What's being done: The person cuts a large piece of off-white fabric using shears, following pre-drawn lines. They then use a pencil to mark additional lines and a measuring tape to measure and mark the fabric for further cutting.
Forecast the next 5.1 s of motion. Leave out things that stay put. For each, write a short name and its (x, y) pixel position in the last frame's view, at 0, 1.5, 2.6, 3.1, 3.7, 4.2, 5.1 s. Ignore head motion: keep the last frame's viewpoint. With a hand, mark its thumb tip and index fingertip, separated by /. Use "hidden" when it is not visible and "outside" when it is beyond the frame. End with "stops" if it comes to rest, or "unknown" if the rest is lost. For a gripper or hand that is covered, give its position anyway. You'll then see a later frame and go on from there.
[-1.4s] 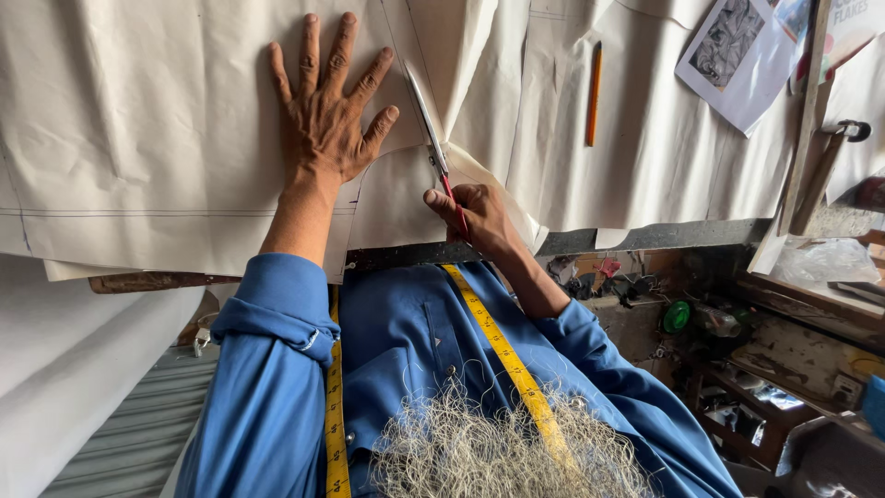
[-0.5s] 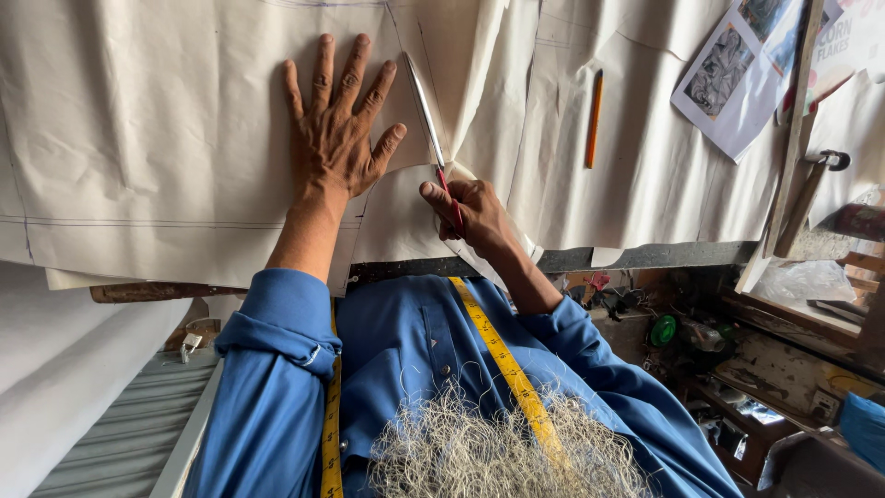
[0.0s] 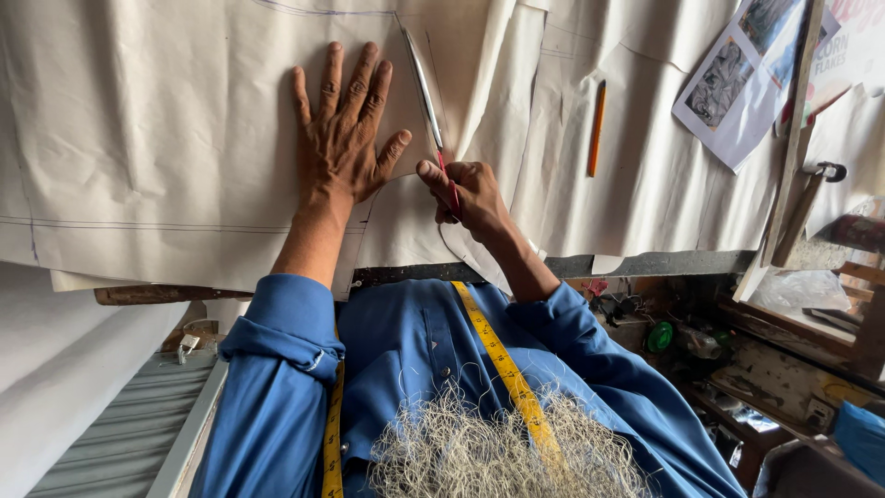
red-handled shears: (436, 136) (445, 132) (446, 297) (454, 286) (415, 276) (417, 271) (398, 261)
large off-white pattern piece: (207, 138) (194, 159) (146, 293) (149, 273) (158, 280) stops
left hand: (408, 133)/(383, 63) (432, 216)/(402, 109) (292, 320)/(276, 309) (301, 249)/(255, 189) (279, 237)/(227, 187) stops
right hand: (425, 167)/(440, 199) (439, 155)/(453, 186) (461, 332)/(477, 331) (474, 330)/(490, 325) (427, 313)/(451, 312) (427, 312)/(451, 308) (398, 299)/(433, 302)

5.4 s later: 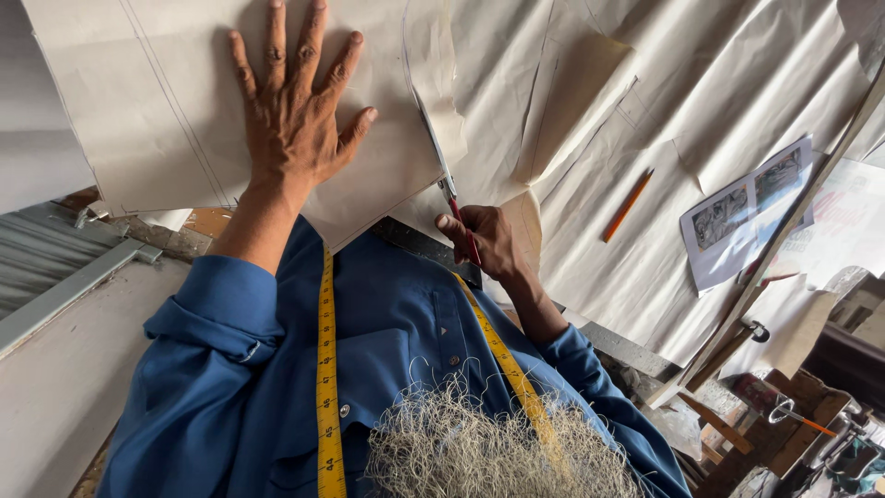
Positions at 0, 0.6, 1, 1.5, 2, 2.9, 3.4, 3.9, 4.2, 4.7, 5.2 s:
red-handled shears: (448, 188) (446, 183) (437, 170) (453, 203) (428, 222) hidden hidden (468, 184) (434, 157) (427, 128) (432, 132)
large off-white pattern piece: (235, 90) (243, 86) (221, 77) (234, 97) (236, 100) (221, 107) (248, 97) (218, 101) (204, 102) (210, 103) (211, 108)
left hand: (371, 111)/(358, 34) (353, 250)/(364, 143) (315, 218)/(327, 182) (319, 238)/(349, 213) (321, 245)/(365, 211) (339, 250)/(371, 201) (354, 262)/(389, 203) (335, 268)/(340, 214) (357, 66)/outside (358, 64)/outside (359, 68)/(338, 1)
right hand: (439, 216)/(454, 243) (437, 192)/(444, 224) (438, 200)/(447, 221) (440, 200)/(439, 222) (414, 199)/(402, 201) (347, 205)/(342, 186) (361, 197)/(354, 187) (518, 254)/(489, 247) (441, 184)/(441, 208) (422, 160)/(434, 188) (428, 164)/(437, 191)

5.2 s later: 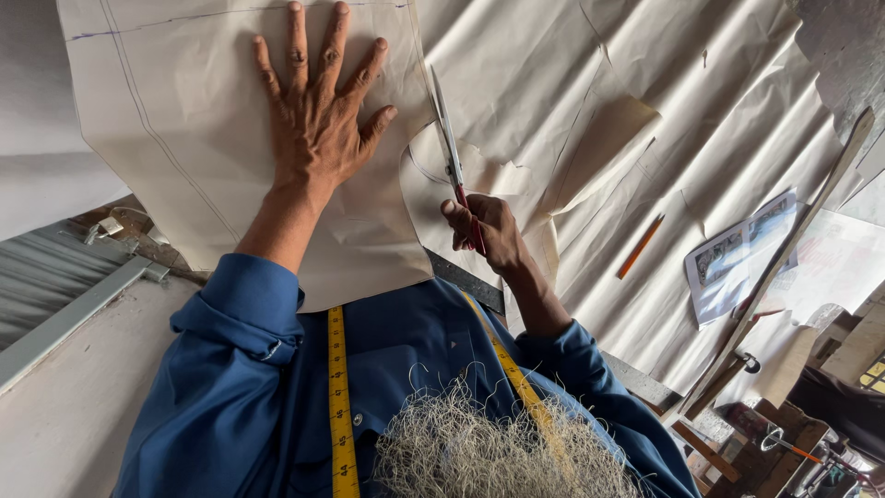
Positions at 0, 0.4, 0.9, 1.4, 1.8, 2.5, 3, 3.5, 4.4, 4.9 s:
red-handled shears: (454, 172) (449, 181) (446, 165) (441, 163) (425, 124) (423, 106) (423, 50) (423, 21) (670, 294) (722, 319)
large off-white pattern piece: (249, 136) (244, 141) (245, 139) (246, 134) (237, 126) (235, 102) (244, 85) (252, 81) (371, 132) (371, 132)
folded off-white scrap: (588, 169) (588, 169) (588, 169) (588, 169) (588, 169) (588, 169) (588, 169) (588, 169) (570, 194) (521, 282)
left hand: (392, 109)/(380, 49) (390, 109)/(379, 48) (392, 107)/(380, 50) (392, 109)/(381, 48) (390, 105)/(375, 38) (382, 104)/(363, 22) (379, 91)/(345, 13) (380, 96)/(343, 10) (563, 240)/(577, 173) (482, 280)/(501, 286)
right hand: (450, 202)/(452, 226) (452, 206)/(450, 231) (439, 196)/(448, 224) (434, 193)/(442, 222) (420, 155)/(429, 190) (401, 114)/(402, 164) (375, 83)/(393, 136) (371, 48)/(381, 117) (616, 299)/(612, 311) (600, 288)/(628, 275)

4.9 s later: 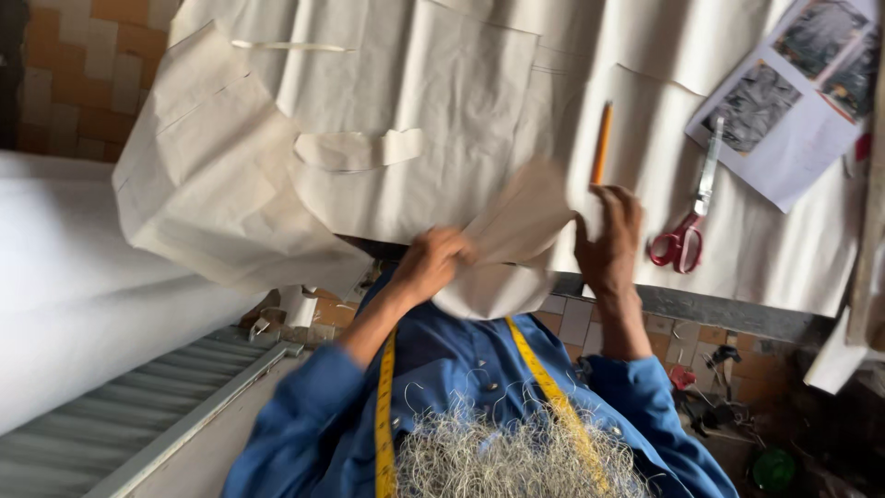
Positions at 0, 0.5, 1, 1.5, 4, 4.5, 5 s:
orange pencil: (602, 144) (602, 144) (602, 144) (602, 144) hidden (726, 244) (768, 314)
large off-white pattern piece: (221, 173) (221, 173) (248, 116) (266, 128) (414, 36) (414, 112) (475, 138)
folded off-white scrap: (509, 246) (349, 352) (349, 352) (349, 352) hidden hidden hidden
rectangular off-white pattern strip: (837, 357) (837, 357) (837, 357) (837, 357) (837, 357) (837, 357) (769, 356)
large leftover off-white sheet: (608, 35) (608, 35) (608, 35) (608, 35) (593, 59) (756, 97) (721, 95)
left hand: (443, 256)/(464, 255) (215, 272)/(199, 281) (299, 177)/(247, 185) (350, 205)/(289, 173) (369, 165)/(398, 128) (354, 225)/(384, 173) (593, 264)/(605, 262)
right hand: (578, 217)/(598, 187) (534, 213)/(542, 190) (527, 245)/(534, 222) (572, 202)/(585, 182) (756, 101)/(738, 123) (706, 233)/(709, 231) (729, 312)/(760, 319)

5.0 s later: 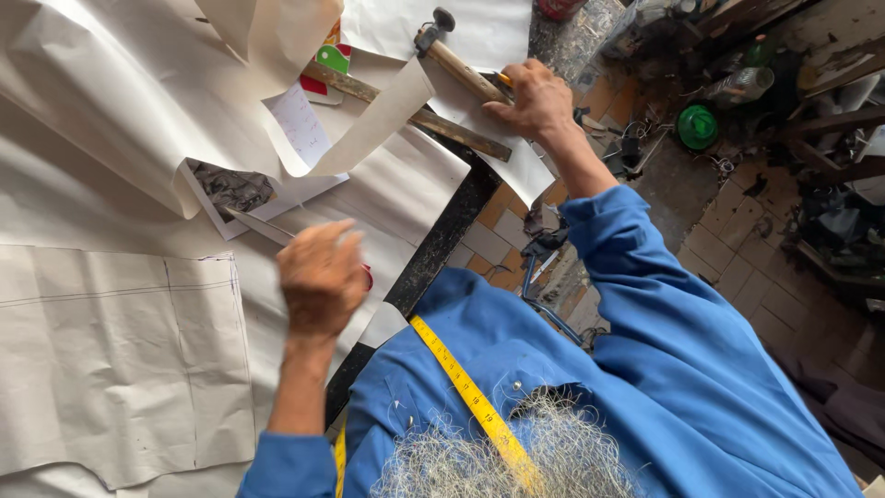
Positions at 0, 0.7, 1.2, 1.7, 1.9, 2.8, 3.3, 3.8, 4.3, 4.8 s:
orange pencil: (503, 80) (557, 153) (560, 110) (216, 322) (213, 317) (203, 304) (122, 448) (101, 431) (104, 435) (110, 407)
large off-white pattern piece: (124, 360) (35, 337) (57, 313) (110, 354) stops
rectangular off-white pattern strip: (501, 145) (457, 128) (457, 61) outside (7, 452) (53, 491) (110, 438) outside outside outside
left hand: (353, 251)/(354, 241) (234, 311)/(186, 300) (227, 331)/(185, 311) (237, 325)/(253, 288) (226, 295)/(223, 289) (206, 407)/(178, 418) (214, 413)/(194, 407) (216, 410)/(192, 405) (219, 410)/(195, 404) (216, 421)/(192, 415)
right hand: (490, 111)/(510, 84) (542, 141)/(545, 141) (595, 8)/outside (329, 243)/(312, 243) (317, 344)/(289, 351) (269, 253)/(271, 231) (255, 319)/(223, 309) (198, 354)/(193, 349) (203, 353)/(193, 347) (203, 327)/(171, 319)

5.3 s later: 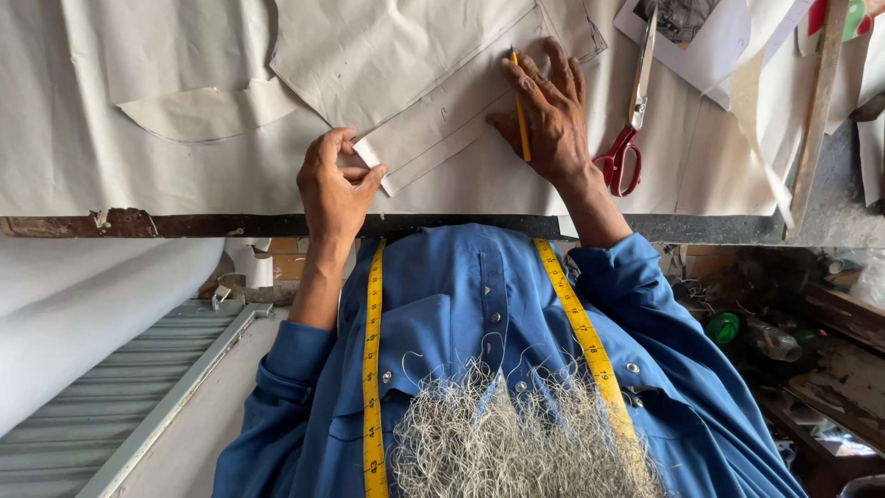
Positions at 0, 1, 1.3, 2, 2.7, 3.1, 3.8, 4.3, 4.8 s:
orange pencil: (520, 107) (509, 123) (511, 120) (515, 123) (504, 125) (504, 127) (501, 116) (508, 116) (514, 111)
rectangular off-white pattern strip: (456, 108) (474, 115) (465, 112) (472, 109) (453, 110) (448, 108) (434, 121) (454, 106) (465, 85)
left hand: (381, 168)/(351, 133) (404, 176)/(418, 151) (414, 184)/(433, 150) (416, 166)/(425, 150) (429, 175)/(460, 134) (406, 168)/(417, 147) (382, 186)/(380, 143) (392, 156)/(389, 141) (417, 143)/(492, 93)
right hand: (489, 121)/(504, 63) (497, 113)/(509, 73) (502, 112)/(508, 76) (504, 115)/(511, 77) (491, 116)/(497, 79) (492, 116)/(499, 77) (488, 107)/(495, 73) (496, 110)/(505, 71) (503, 107)/(515, 64)

